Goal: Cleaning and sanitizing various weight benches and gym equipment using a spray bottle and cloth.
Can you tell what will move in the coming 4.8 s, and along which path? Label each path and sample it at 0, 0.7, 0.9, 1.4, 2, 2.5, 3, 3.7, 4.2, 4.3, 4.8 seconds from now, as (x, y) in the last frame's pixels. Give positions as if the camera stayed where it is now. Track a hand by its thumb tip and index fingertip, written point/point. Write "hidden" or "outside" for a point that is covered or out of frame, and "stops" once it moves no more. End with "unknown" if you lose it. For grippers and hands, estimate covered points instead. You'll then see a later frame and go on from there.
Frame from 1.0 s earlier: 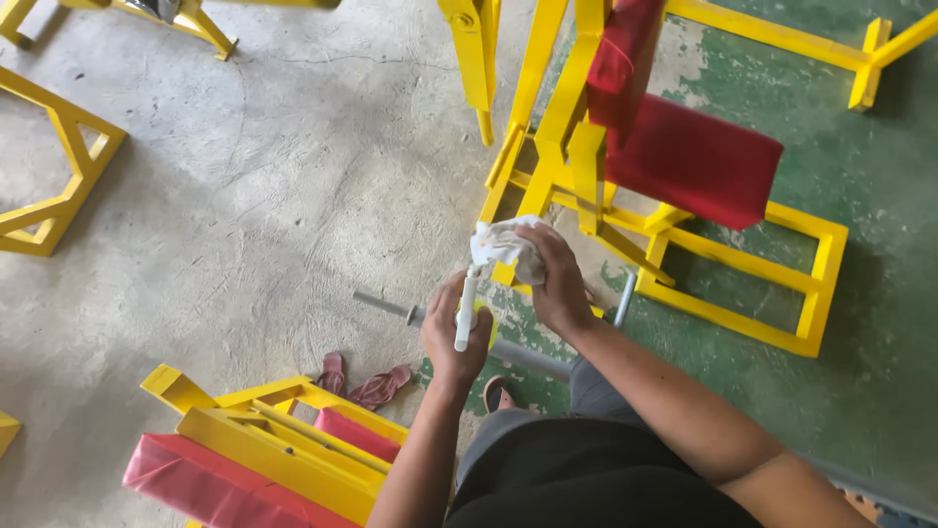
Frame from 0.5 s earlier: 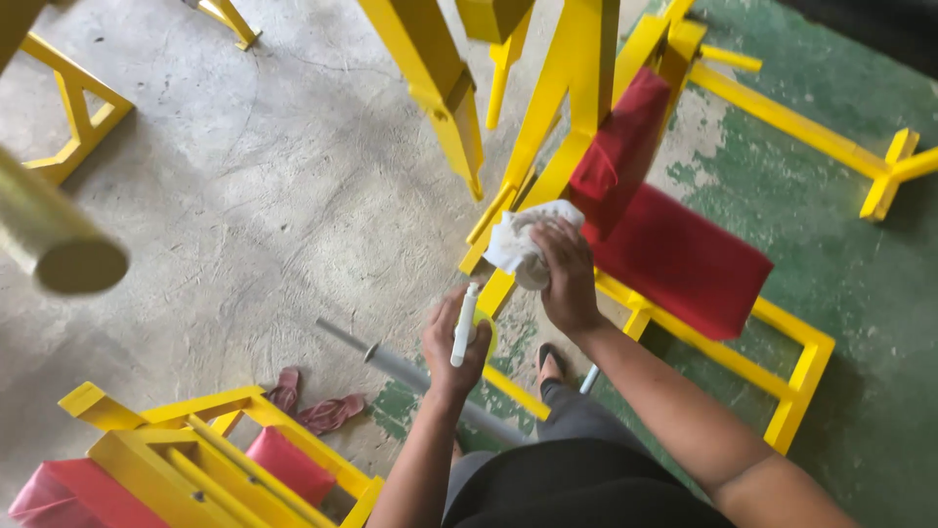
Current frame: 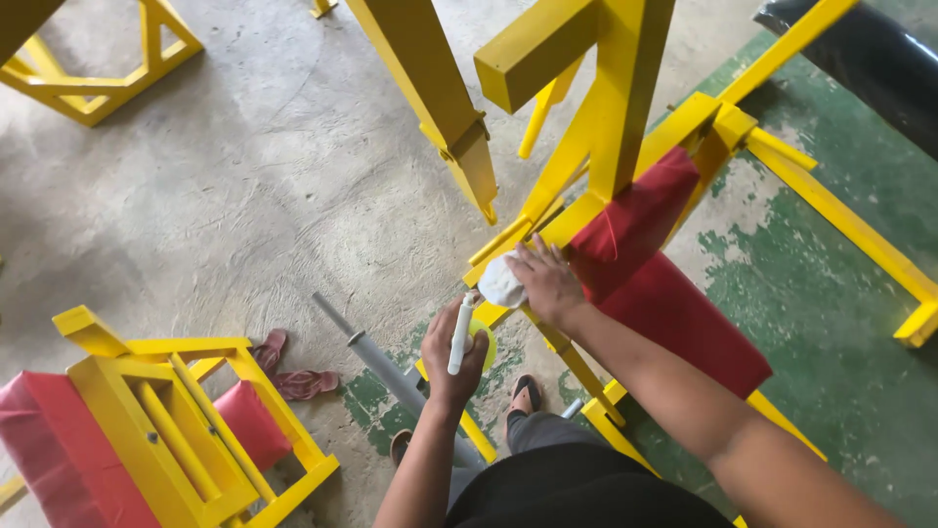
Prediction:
yellow spray bottle with white nozzle: (465, 339) (479, 349) (480, 350) (480, 359) (479, 359) (488, 355) (485, 361) stops
white cleaning cloth: (506, 280) (505, 276) (530, 247) (516, 245) (567, 199) (532, 301) (525, 279) (522, 282) (572, 215) (562, 214) (510, 268)
left hand: (479, 334)/(472, 295) (492, 339)/(477, 305) (493, 343)/(478, 307) (494, 345)/(476, 309) (492, 352)/(477, 315) (501, 345)/(482, 311) (497, 351)/(482, 316) stops
right hand: (525, 285)/(506, 253) (514, 298)/(477, 280) (549, 241)/(530, 235) (509, 257)/(505, 252) (564, 207)/(561, 208) (544, 328)/(526, 311) (532, 289)/(514, 281) (540, 303)/(501, 285) (582, 213)/(569, 210) (573, 212)/(574, 208) (538, 263)/(508, 259)

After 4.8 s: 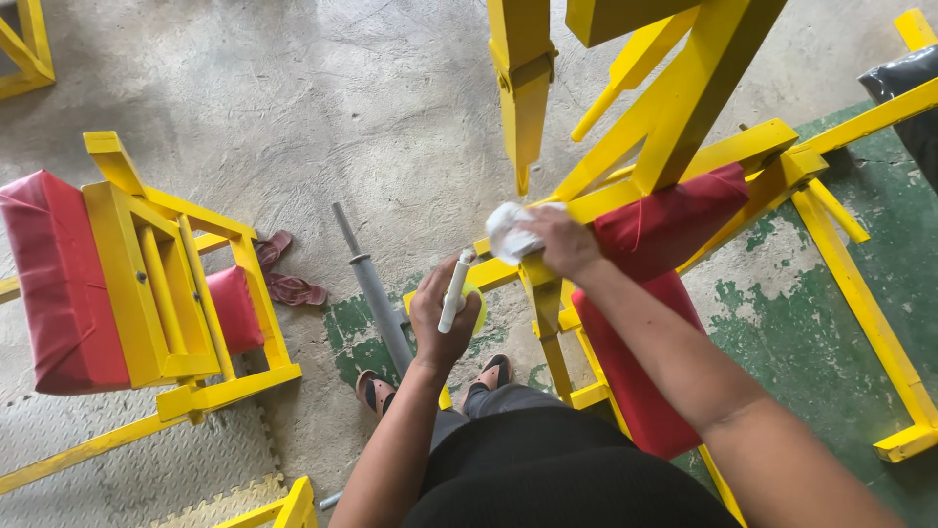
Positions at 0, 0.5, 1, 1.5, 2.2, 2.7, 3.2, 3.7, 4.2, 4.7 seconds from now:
yellow spray bottle with white nozzle: (459, 296) (454, 298) (457, 302) (481, 313) (486, 314) (488, 314) (496, 311) (494, 306) (484, 303) (487, 299)
white cleaning cloth: (517, 232) (529, 218) (502, 242) (506, 246) (520, 242) (515, 239) (562, 224) (562, 288) (537, 217) (542, 267)
left hand: (473, 295)/(467, 255) (470, 295)/(462, 256) (468, 305)/(463, 265) (490, 326)/(488, 306) (496, 325)/(496, 296) (497, 325)/(496, 305) (506, 324)/(510, 288) (509, 317)/(510, 277) (496, 316)/(497, 275) (499, 307)/(497, 266)
right hand: (546, 235)/(519, 222) (538, 221)/(525, 215) (527, 224)/(492, 224) (521, 240)/(505, 236) (531, 237)/(513, 224) (517, 246)/(511, 228) (567, 241)/(559, 222) (567, 299)/(553, 284) (536, 226)/(523, 209) (550, 279)/(527, 262)

